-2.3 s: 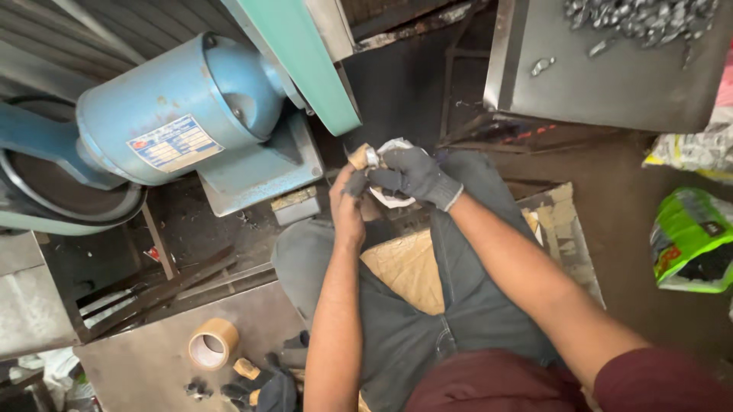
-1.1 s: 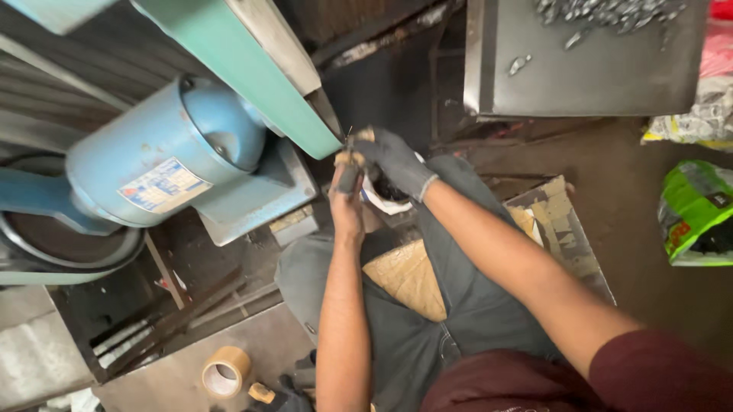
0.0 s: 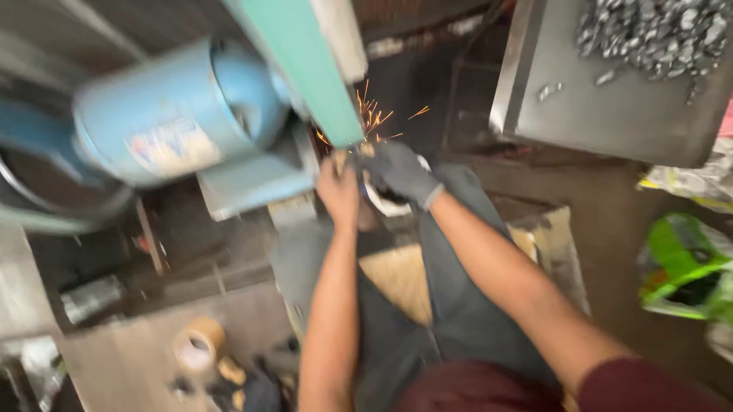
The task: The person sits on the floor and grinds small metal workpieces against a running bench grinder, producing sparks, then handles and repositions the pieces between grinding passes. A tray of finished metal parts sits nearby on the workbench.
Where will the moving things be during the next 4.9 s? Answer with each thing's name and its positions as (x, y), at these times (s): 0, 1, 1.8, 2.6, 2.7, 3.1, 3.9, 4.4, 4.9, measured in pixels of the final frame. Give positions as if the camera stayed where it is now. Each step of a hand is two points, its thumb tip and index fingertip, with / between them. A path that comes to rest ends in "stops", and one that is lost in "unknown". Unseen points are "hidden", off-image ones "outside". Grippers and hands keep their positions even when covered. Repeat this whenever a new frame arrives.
small shiny metal workpiece: (354, 151) (367, 140) hidden hidden hidden hidden hidden hidden hidden
small shiny metal workpiece: (550, 90) (550, 90) hidden (376, 196) (363, 189) (361, 151) (365, 148) (381, 172) (372, 141)
left hand: (347, 165)/(343, 156) (348, 170)/(362, 145) (401, 180)/(404, 169) (356, 200)/(352, 174) (343, 193)/(343, 171) (352, 177)/(357, 160) (362, 168)/(360, 148) (361, 173)/(361, 167) (349, 159)/(363, 142)
right hand: (363, 155)/(364, 155) (373, 124)/(368, 122) (501, 80)/(526, 54) (376, 217)/(369, 207) (370, 210)/(366, 201) (360, 166)/(361, 164) (361, 157)/(369, 158) (386, 166)/(380, 154) (381, 134)/(376, 131)

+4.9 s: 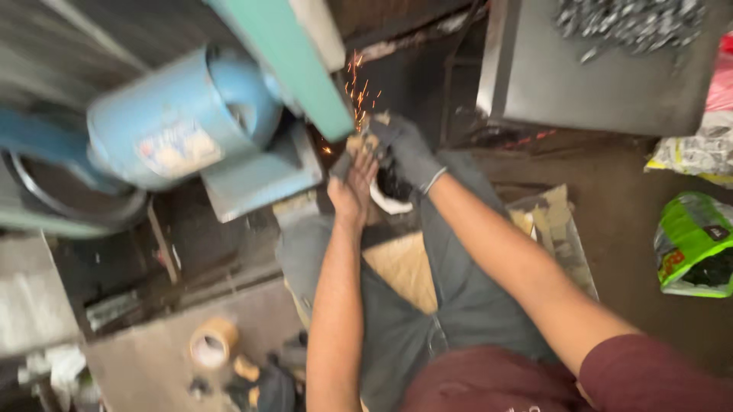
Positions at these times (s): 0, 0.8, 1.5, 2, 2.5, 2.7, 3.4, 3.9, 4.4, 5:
small shiny metal workpiece: (364, 133) (353, 148) (368, 147) hidden hidden hidden hidden hidden hidden hidden
small shiny metal workpiece: hidden hidden hidden hidden hidden hidden (382, 178) (356, 159) (357, 142) (364, 143)
left hand: (345, 153)/(358, 137) (348, 158)/(342, 153) (356, 163)/(359, 146) (345, 176)/(348, 165) (393, 204)/(395, 181) (388, 200)/(387, 180) (377, 178)/(370, 161) (353, 174)/(345, 158) (347, 160)/(356, 144) (358, 160)/(359, 142)
right hand: (374, 127)/(369, 125) (358, 150)/(362, 152) (375, 136)/(376, 129) (418, 114)/(416, 103) (638, 49)/(660, 30) (553, 87)/(561, 70) (387, 192)/(388, 193) (370, 191)/(368, 184) (354, 147)/(362, 156) (358, 154)/(363, 154)

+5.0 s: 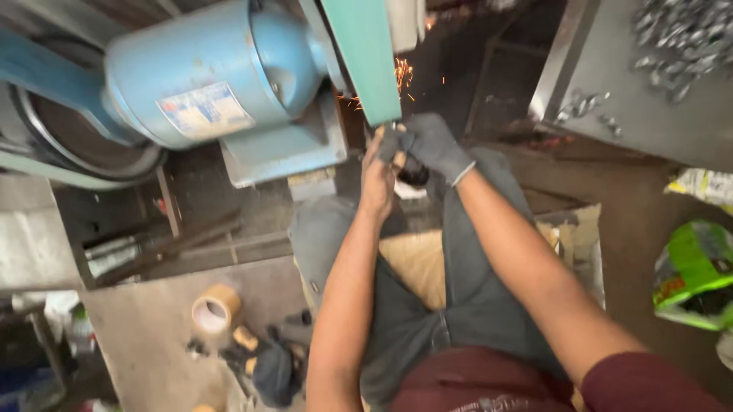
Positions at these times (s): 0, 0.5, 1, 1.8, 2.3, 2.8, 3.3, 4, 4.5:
small shiny metal workpiece: (395, 126) (407, 148) (398, 109) (383, 124) (403, 136) (394, 115) hidden hidden hidden
small shiny metal workpiece: (597, 101) (597, 101) (597, 101) (597, 101) (597, 101) hidden hidden (422, 177) (404, 152)
left hand: (386, 144)/(389, 123) (388, 156)/(387, 158) (369, 138)/(385, 120) (375, 140)/(371, 133) (378, 145)/(382, 134) (365, 149)/(381, 128) (405, 179)/(406, 158) (428, 161)/(426, 141) (383, 157)/(386, 142)
right hand: (387, 136)/(390, 136) (412, 154)/(405, 138) (409, 105)/(402, 99) (390, 132)/(398, 127) (405, 140)/(407, 122) (400, 99)/(397, 94) (600, 100)/(595, 75) (434, 176)/(443, 148) (401, 166)/(404, 167)

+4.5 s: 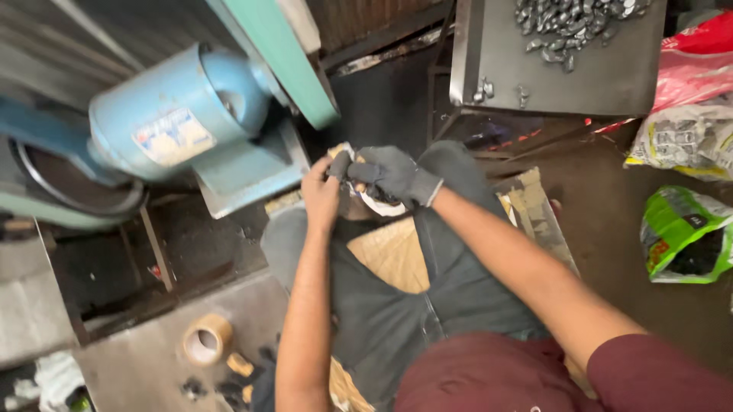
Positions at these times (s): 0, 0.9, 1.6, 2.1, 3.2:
small shiny metal workpiece: (356, 158) (344, 141) (359, 155) (347, 122) (340, 139)
left hand: (342, 170)/(343, 157) (347, 165)/(350, 149) (348, 165)/(349, 165) (331, 154)/(343, 140) (338, 168)/(329, 155)
right hand: (356, 171)/(362, 174) (351, 156)/(356, 159) (365, 153)/(358, 143) (356, 125)/(352, 125) (350, 150)/(348, 142)

